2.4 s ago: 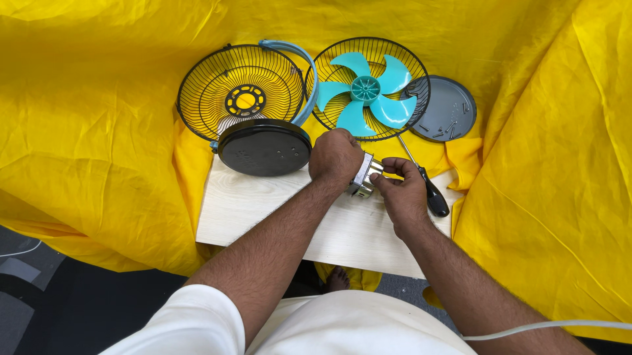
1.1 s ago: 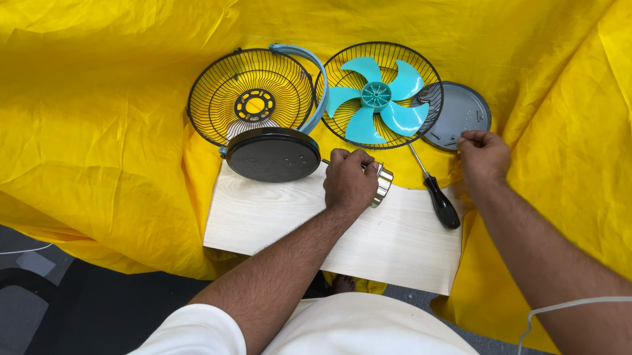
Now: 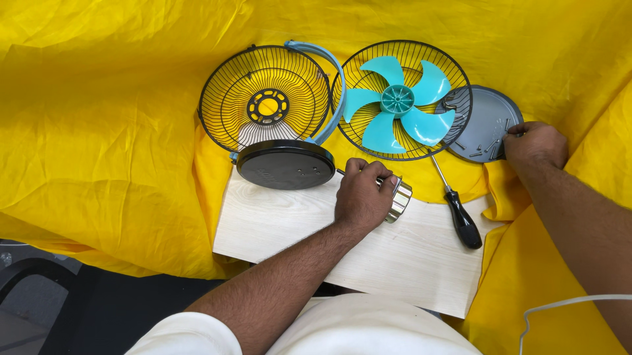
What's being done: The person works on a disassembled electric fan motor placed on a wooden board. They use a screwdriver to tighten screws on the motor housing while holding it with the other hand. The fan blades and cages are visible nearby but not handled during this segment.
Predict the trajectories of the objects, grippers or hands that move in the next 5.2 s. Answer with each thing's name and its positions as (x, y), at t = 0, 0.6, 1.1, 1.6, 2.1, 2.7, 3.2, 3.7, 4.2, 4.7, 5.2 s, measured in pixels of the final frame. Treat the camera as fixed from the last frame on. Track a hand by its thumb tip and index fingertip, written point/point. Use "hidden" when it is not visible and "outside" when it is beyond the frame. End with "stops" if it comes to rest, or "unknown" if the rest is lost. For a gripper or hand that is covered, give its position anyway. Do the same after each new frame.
right hand: (506, 139)/(513, 136) (448, 168)/(447, 173) (408, 180)/(411, 186) (405, 180)/(408, 187) (407, 179)/(407, 183) (405, 178)/(412, 173) (405, 178)/(408, 181) (401, 174)/(407, 177) (405, 174)/(405, 174) (427, 165)/(402, 177) (427, 167)/(403, 176)

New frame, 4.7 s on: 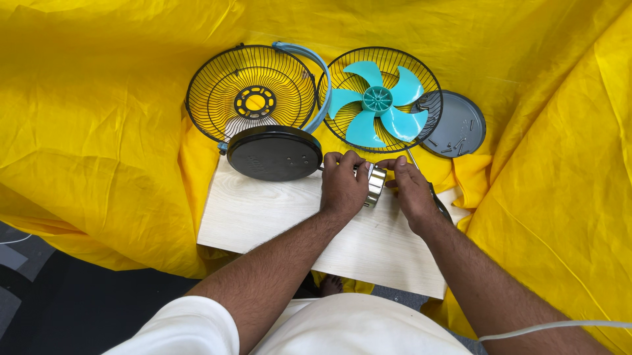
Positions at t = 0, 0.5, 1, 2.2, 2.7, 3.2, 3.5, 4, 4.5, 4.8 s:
left hand: (366, 166)/(360, 166) (366, 166)/(360, 166) (367, 166)/(361, 166) (366, 165)/(359, 165) (367, 166)/(360, 165) (367, 166)/(360, 166) (367, 166)/(360, 165) (367, 167)/(360, 166) (372, 170)/(359, 164) (389, 203)/(362, 160)
right hand: (403, 155)/(380, 168) (403, 157)/(381, 168) (398, 156)/(380, 167) (391, 158)/(382, 167) (389, 159)/(382, 166) (389, 160)/(381, 167) (388, 160)/(381, 168) (384, 166)/(380, 166) (404, 177)/(418, 166) (427, 202)/(453, 190)

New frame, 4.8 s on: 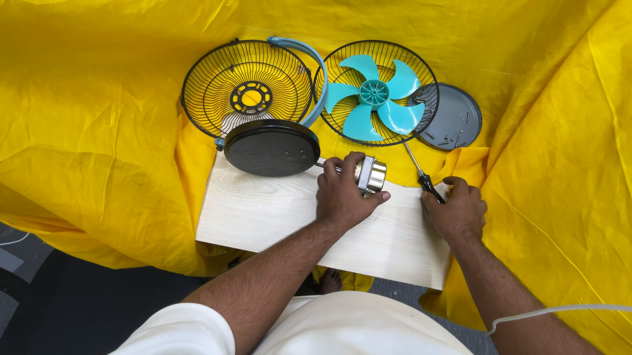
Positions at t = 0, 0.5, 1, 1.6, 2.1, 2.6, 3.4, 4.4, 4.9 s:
metal fan motor: (366, 175) (372, 177) (373, 183) (372, 188) (371, 196) (369, 196) (375, 203) (373, 185) (374, 185)
black-handled screwdriver: (425, 181) (439, 194) (435, 199) (417, 186) (413, 181) (405, 170) (414, 193) (415, 177) (416, 210)
left hand: (386, 198)/(358, 156) (364, 202)/(380, 164) (350, 203)/(385, 175) (354, 211)/(385, 190) (358, 215)/(350, 182) (374, 209)/(368, 181) (379, 219)/(366, 199) (378, 204)/(362, 158) (378, 202)/(365, 159)
right hand: (424, 197)/(449, 184) (439, 205)/(439, 207) (424, 207)/(423, 210) (396, 174)/(390, 190) (384, 185)/(388, 189) (379, 191)/(390, 183) (392, 198)/(397, 202) (393, 186)/(401, 182) (419, 228)/(426, 208)

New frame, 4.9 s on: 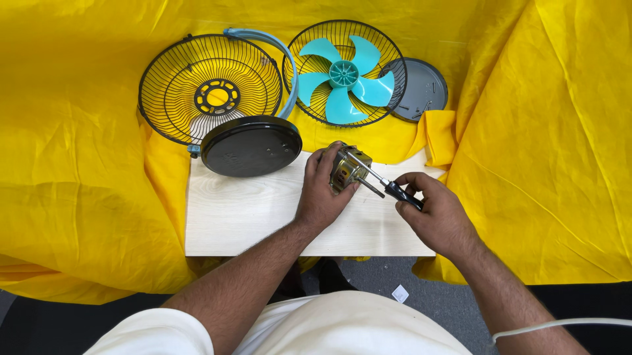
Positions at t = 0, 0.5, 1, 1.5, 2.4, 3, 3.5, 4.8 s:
black-handled screwdriver: (392, 188) (396, 200) (395, 197) (397, 188) (398, 191) (392, 193) (391, 191) (399, 183)
right hand: (398, 206)/(402, 185) (402, 218)/(402, 200) (402, 218)/(406, 195) (408, 202)/(417, 192) (415, 208)/(420, 205) (417, 195)/(412, 207) (414, 201)/(415, 204) (424, 209)/(434, 195)

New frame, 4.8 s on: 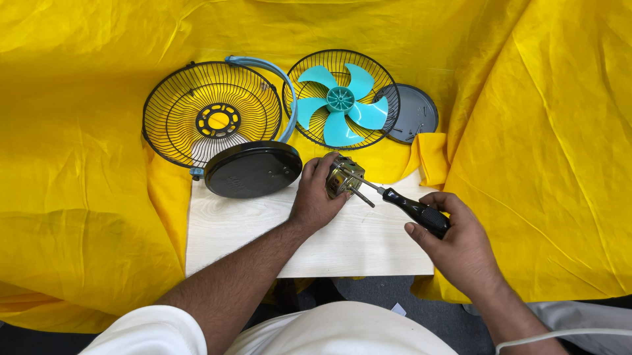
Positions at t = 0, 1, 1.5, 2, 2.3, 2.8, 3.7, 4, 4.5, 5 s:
metal fan motor: (345, 177) (344, 172) (346, 175) (348, 174) (345, 170) (354, 167) (357, 166) (358, 164) (358, 164) (352, 163)
black-handled screwdriver: (390, 195) (379, 201) (390, 203) (407, 205) (417, 208) (396, 216) (390, 211) (399, 199) (400, 197) (393, 198)
left hand: (348, 196)/(335, 154) (346, 193)/(333, 151) (343, 197)/(343, 152) (353, 195)/(340, 153) (354, 187)/(334, 152) (367, 186)/(349, 154) (367, 182)/(347, 153) (369, 184)/(348, 157) (369, 183)/(346, 156) (363, 181)/(341, 156)
right hand: (414, 219)/(423, 206) (387, 227)/(395, 205) (409, 209)/(394, 219) (429, 213)/(412, 220) (432, 221)/(420, 226) (405, 235)/(401, 229) (401, 246)/(412, 216) (416, 227)/(425, 210) (422, 229)/(435, 210) (414, 230)/(426, 212)

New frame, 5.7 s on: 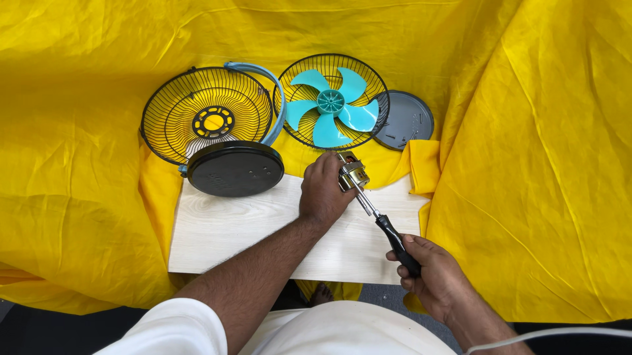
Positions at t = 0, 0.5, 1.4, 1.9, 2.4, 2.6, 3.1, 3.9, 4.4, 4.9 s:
black-handled screwdriver: (382, 221) (386, 218) (388, 213) (384, 210) (381, 213) (381, 212) (377, 220) (415, 211) (401, 211) (387, 196)
left hand: (359, 191)/(336, 156) (358, 192)/(336, 160) (357, 192)/(337, 158) (358, 188)/(339, 155) (354, 187)/(335, 156) (355, 189)/(337, 163) (352, 192)/(337, 163) (359, 184)/(344, 157) (364, 195)/(359, 162) (344, 200)/(326, 160)
right hand: (404, 239)/(395, 242) (414, 229)/(404, 241) (405, 238)/(413, 232) (396, 240)/(406, 230) (408, 224)/(387, 236) (393, 230)/(393, 235) (386, 231)/(379, 238) (407, 230)/(408, 235) (392, 230)/(395, 225) (380, 217)/(383, 210)

